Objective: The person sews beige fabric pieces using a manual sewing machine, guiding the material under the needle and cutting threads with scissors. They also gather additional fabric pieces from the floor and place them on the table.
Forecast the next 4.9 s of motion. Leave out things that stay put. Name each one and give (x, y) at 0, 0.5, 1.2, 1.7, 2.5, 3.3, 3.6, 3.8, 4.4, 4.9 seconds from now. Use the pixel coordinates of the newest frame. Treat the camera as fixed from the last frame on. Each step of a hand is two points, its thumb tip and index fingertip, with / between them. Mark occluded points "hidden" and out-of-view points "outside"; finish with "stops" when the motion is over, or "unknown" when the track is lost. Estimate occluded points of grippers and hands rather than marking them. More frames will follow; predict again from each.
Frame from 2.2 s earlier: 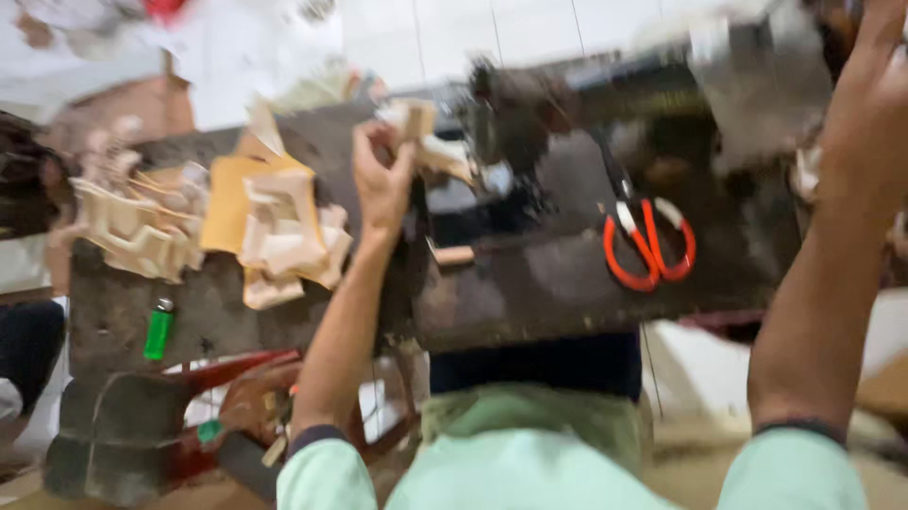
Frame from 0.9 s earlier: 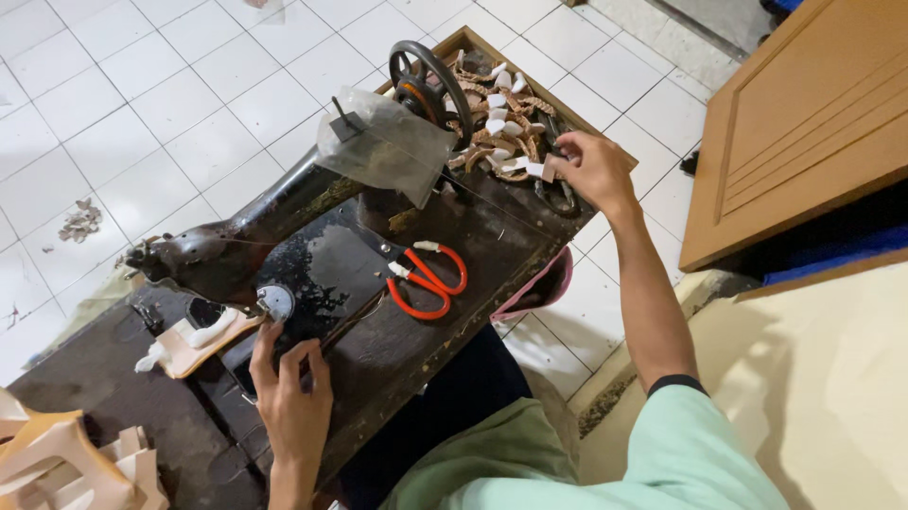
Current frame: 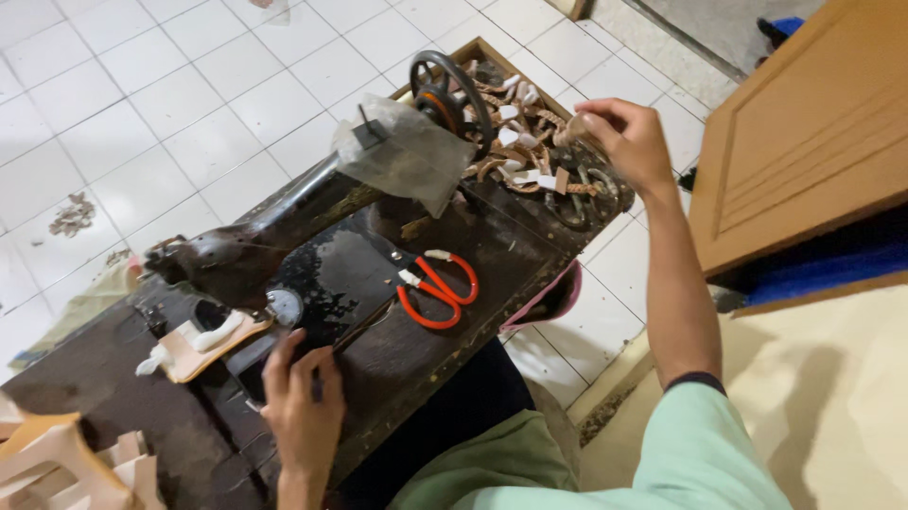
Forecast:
beige fabric sandal upper: (201, 348) (201, 348) (201, 348) (201, 348) (201, 348) (201, 348) (235, 328) stops
braided strap with white tip: hidden hidden hidden (513, 133) (382, 302) (369, 306) (372, 338) stops
braided strap with white tip: (570, 133) (406, 312) (487, 209) hidden hidden hidden hidden hidden hidden hidden
small white fabric tab: hidden hidden hidden hidden hidden hidden (331, 290) (301, 305) (276, 320) (268, 325)
left hand: (332, 357)/(321, 344) (415, 319)/(400, 281) (394, 359)/(362, 317) (370, 346)/(371, 331) (392, 298)/(410, 274) (350, 336)/(320, 310) (262, 338)/(244, 328) (285, 348)/(268, 325) (283, 355)/(272, 342) (280, 354)/(267, 332)
right hand: (582, 119)/(576, 111) (423, 285)/(413, 271) (494, 208)/(491, 199) (511, 139)/(499, 126) (401, 286)/(394, 267) (383, 277)/(383, 267) (348, 289)/(335, 276) (311, 297)/(309, 288) (289, 312)/(300, 300) (290, 323)/(286, 301)

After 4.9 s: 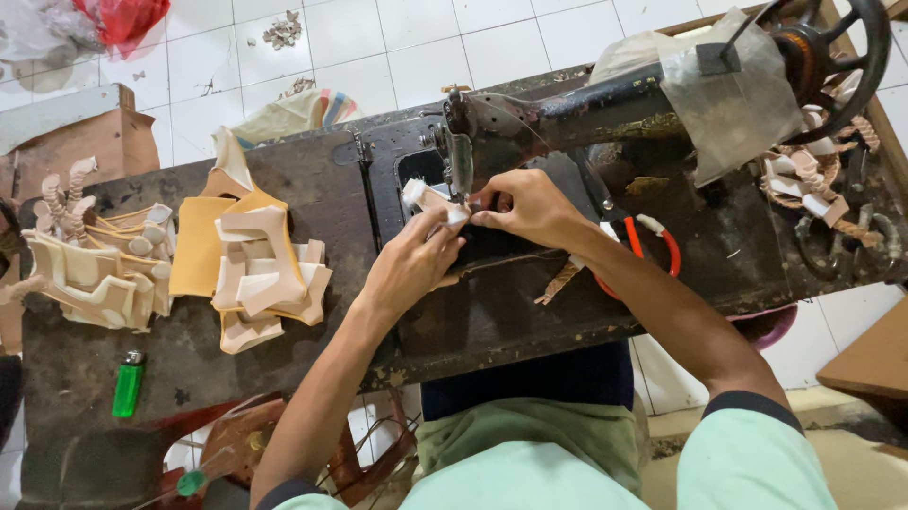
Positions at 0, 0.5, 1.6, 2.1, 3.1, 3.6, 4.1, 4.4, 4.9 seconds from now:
beige fabric sandal upper: (434, 203) (436, 205) (430, 196) (430, 195) (433, 210) (486, 261) (495, 231) (499, 210) (462, 192)
black sewing machine handwheel: (829, 65) (829, 65) (829, 65) (829, 57) (824, 92) stops
left hand: (460, 246)/(459, 221) (461, 246)/(448, 228) (450, 244)/(461, 208) (451, 237)/(461, 207) (459, 240)/(452, 217) (474, 249)/(457, 226) (445, 219)/(434, 199) (448, 229)/(438, 209) (458, 243)/(439, 228)
right hand: (474, 222)/(478, 200) (475, 226)/(472, 201) (617, 155)/(623, 118) (819, 111)/(857, 98) (493, 170)/(485, 125) (487, 169)/(480, 126) (482, 170)/(475, 124) (487, 166)/(483, 163) (491, 174)/(487, 157)

